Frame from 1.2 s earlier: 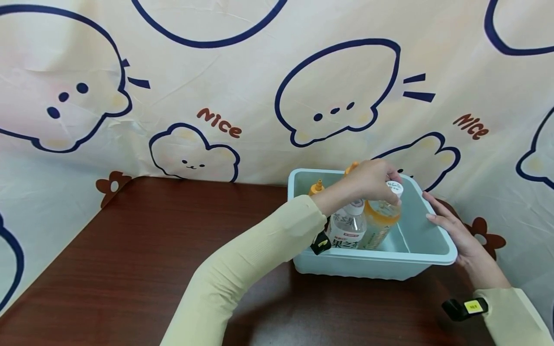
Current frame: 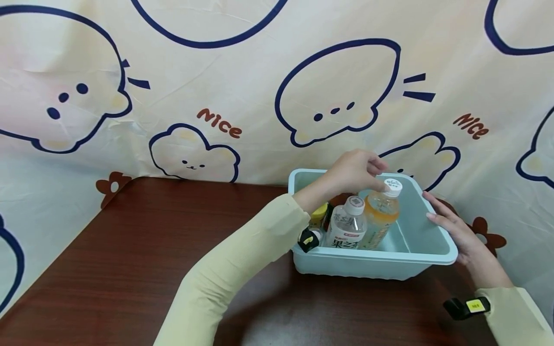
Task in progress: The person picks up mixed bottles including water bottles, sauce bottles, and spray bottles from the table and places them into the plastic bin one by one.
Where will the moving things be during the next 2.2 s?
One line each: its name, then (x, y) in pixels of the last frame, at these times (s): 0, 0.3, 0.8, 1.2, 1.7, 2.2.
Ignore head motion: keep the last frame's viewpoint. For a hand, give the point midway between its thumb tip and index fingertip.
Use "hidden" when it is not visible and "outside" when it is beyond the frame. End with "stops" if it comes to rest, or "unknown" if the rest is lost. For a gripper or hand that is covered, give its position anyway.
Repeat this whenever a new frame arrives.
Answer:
left hand: (382, 179) (374, 173) (357, 165) (329, 156) (288, 160) (257, 162)

